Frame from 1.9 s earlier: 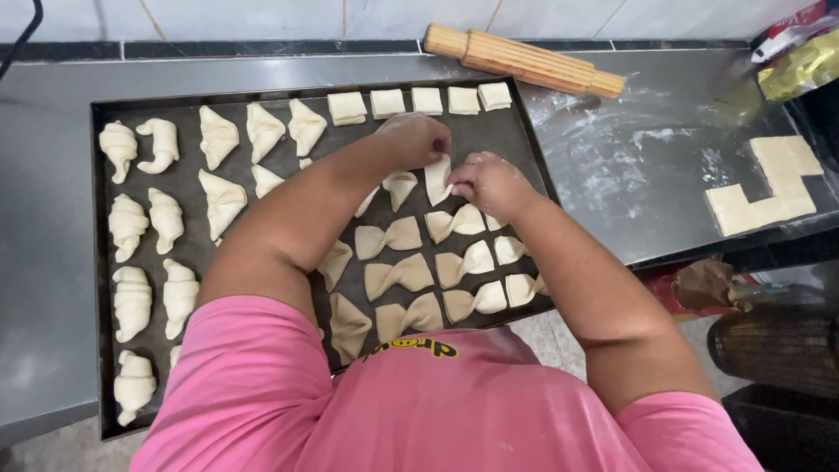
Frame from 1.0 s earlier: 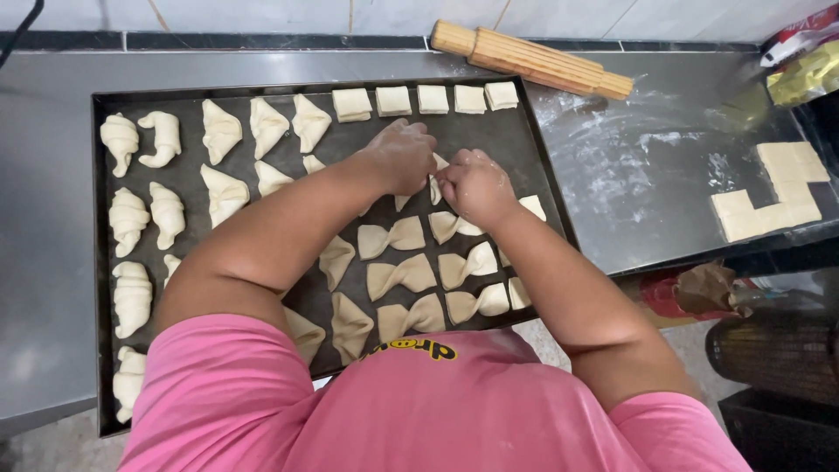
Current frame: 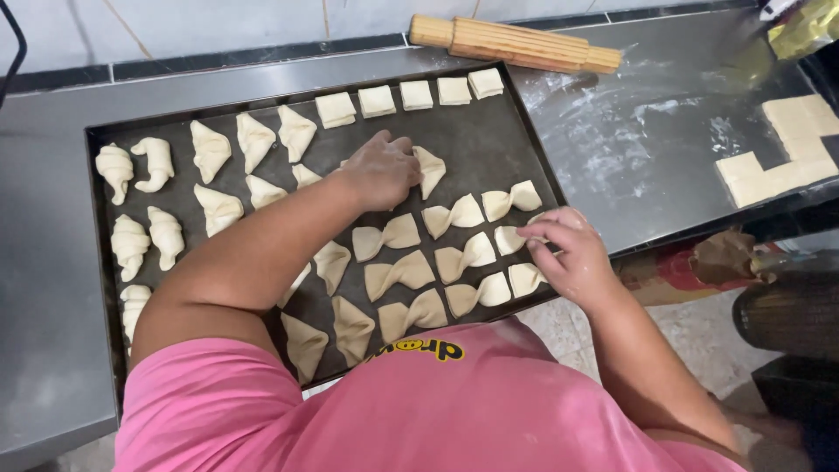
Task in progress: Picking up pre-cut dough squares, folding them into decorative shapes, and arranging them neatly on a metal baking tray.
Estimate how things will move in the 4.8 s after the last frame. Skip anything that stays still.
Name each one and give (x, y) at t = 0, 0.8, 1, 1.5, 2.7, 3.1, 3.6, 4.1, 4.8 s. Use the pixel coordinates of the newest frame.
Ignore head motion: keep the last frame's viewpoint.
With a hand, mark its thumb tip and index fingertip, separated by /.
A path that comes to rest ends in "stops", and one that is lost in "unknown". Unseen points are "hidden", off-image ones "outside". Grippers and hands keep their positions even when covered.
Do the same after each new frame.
pale dough piece: (738, 168) (738, 168) (738, 168) (734, 171) (602, 178) (496, 183) (464, 160) stops
left hand: (408, 181)/(401, 191) (409, 201)/(394, 189) (403, 202)/(398, 190) (425, 219)/(430, 194) (553, 221)/(519, 155) (490, 168)/(485, 158) (470, 137)/(472, 127) (459, 144)/(465, 140) (443, 146)/(444, 157)
right hand: (530, 242)/(520, 235) (647, 274)/(644, 269) (722, 272)/(725, 264) (747, 171)/(753, 170) (625, 165)/(626, 148) (513, 185)/(516, 171) (478, 168)/(483, 165) (485, 178)/(475, 170) (460, 166)/(465, 154)

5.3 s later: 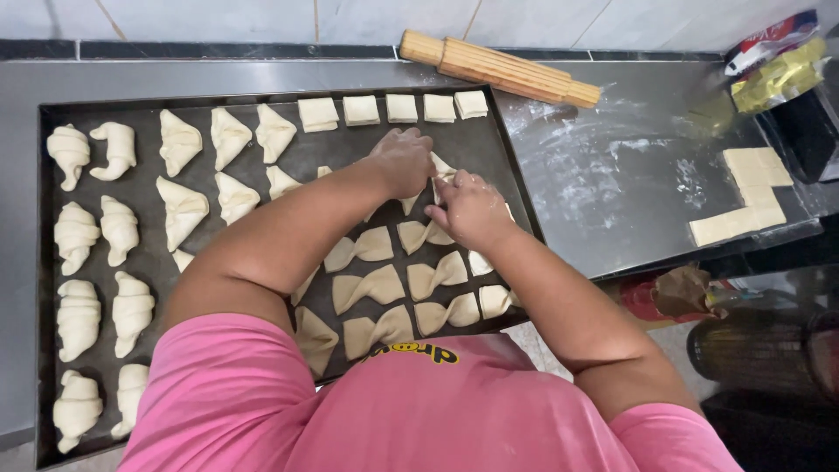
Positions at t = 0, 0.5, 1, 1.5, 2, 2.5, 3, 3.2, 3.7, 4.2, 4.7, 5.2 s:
pale dough piece: (711, 229) (711, 229) (711, 229) (711, 229) (698, 230) (700, 230) (667, 235) (589, 242) (474, 176) (465, 175) stops
left hand: (425, 174)/(425, 182) (434, 178)/(425, 183) (429, 181)/(418, 176) (444, 175)/(427, 181) (544, 266)/(547, 241) (559, 285)/(560, 269) (584, 278)/(577, 220) (559, 253)/(553, 237) (485, 154)/(481, 148) (467, 156)/(470, 149) (468, 156)/(474, 149) (455, 154)/(460, 161)
right hand: (428, 208)/(438, 182) (423, 220)/(436, 192) (468, 203)/(456, 185) (723, 284)/(714, 269) (717, 219)/(709, 209) (710, 228)/(706, 216) (684, 233)/(682, 223) (620, 231)/(618, 212) (480, 189)/(494, 184) (489, 200)/(478, 185) (478, 190)/(477, 183) (463, 177)/(466, 170)

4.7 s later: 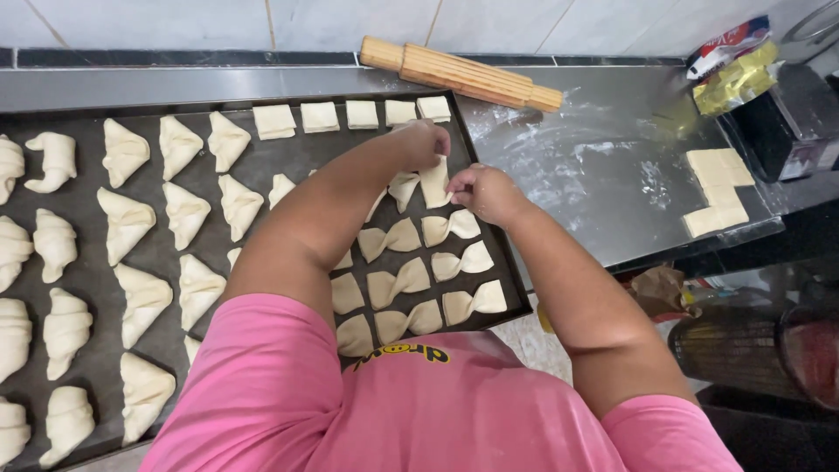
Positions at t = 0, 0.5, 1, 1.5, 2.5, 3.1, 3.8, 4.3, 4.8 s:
pale dough piece: (701, 222) (701, 222) (701, 222) (701, 222) (701, 222) (688, 225) (709, 224) (595, 265) (509, 216)
left hand: (440, 164)/(446, 158) (427, 163)/(432, 170) (430, 170)/(430, 177) (432, 177)/(427, 175) (445, 176)/(451, 175) (589, 288)/(606, 284) (612, 284)/(618, 267) (587, 278)/(574, 268) (508, 204)/(505, 185)
right hand: (451, 199)/(449, 192) (435, 186)/(438, 179) (425, 205)/(429, 188) (416, 208)/(429, 194) (648, 260)/(653, 252) (710, 215)/(692, 205) (721, 225)/(724, 225) (615, 264)/(618, 258) (533, 241)/(542, 235)

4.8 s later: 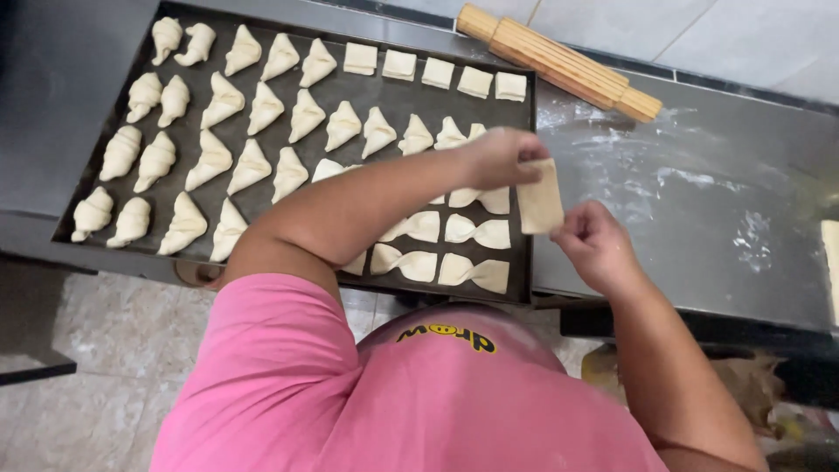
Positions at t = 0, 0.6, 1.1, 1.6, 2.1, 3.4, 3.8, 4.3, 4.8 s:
pale dough piece: (539, 197) (513, 155) (509, 153) (504, 156) (505, 158) (507, 144) (503, 151) stops
left hand: (538, 180)/(544, 163) (524, 139)/(530, 134) (517, 136)/(523, 133) (515, 134)/(514, 132) (508, 134)/(504, 140) (499, 132)/(493, 132) (494, 145)/(484, 139) (493, 133)/(486, 132) (501, 127)/(491, 121)
right hand: (558, 233)/(570, 230) (520, 178)/(517, 166) (521, 162)/(524, 158) (512, 157)/(512, 153) (504, 156)/(508, 153) (475, 166)/(497, 149) (474, 221)/(489, 191) (579, 288)/(584, 278) (582, 308)/(586, 300)

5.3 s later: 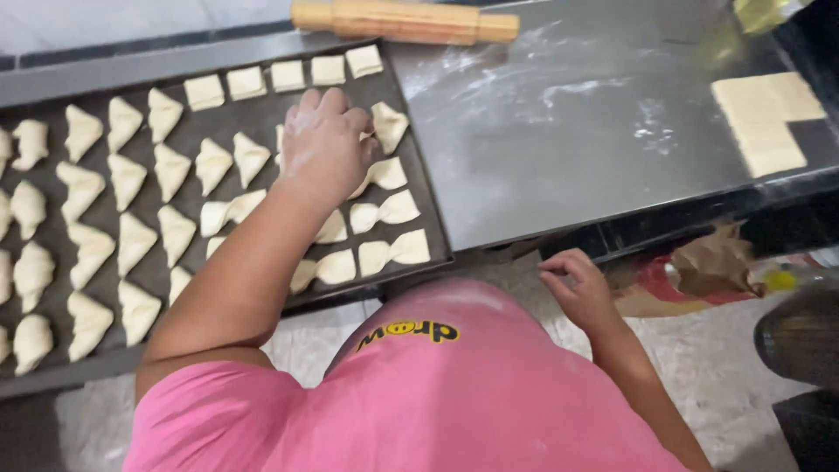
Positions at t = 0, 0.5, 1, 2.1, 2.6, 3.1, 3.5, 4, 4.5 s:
dark metal baking tray: (203, 203) (203, 203) (214, 204) (245, 226) (236, 234) (251, 244) (263, 248) (260, 248) (247, 240)
left hand: (371, 144)/(365, 135) (286, 311)/(284, 312) (396, 314)/(388, 297) (337, 414)/(328, 400) (277, 447)/(259, 417) (273, 449)/(247, 415) (272, 449)/(248, 417) (271, 448)/(252, 419) (270, 445)/(254, 413)
right hand: (541, 274)/(541, 264) (458, 262)/(450, 249) (452, 253)/(454, 244) (488, 223)/(473, 192) (472, 252)/(472, 238) (472, 254)/(473, 245) stops

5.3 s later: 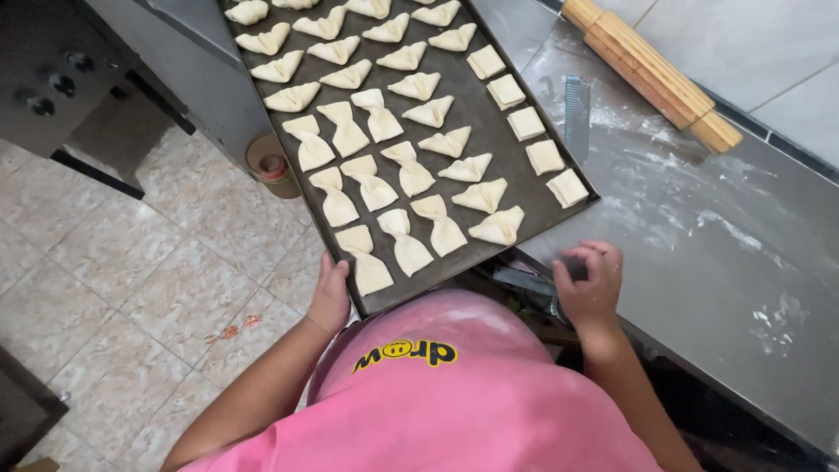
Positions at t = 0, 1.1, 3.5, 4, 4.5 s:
dark metal baking tray: (387, 118) (424, 126) stops
left hand: (344, 261)/(342, 243) (491, 298)/(489, 281) unknown
right hand: (557, 259)/(568, 256) (531, 308)/(540, 288) outside outside outside

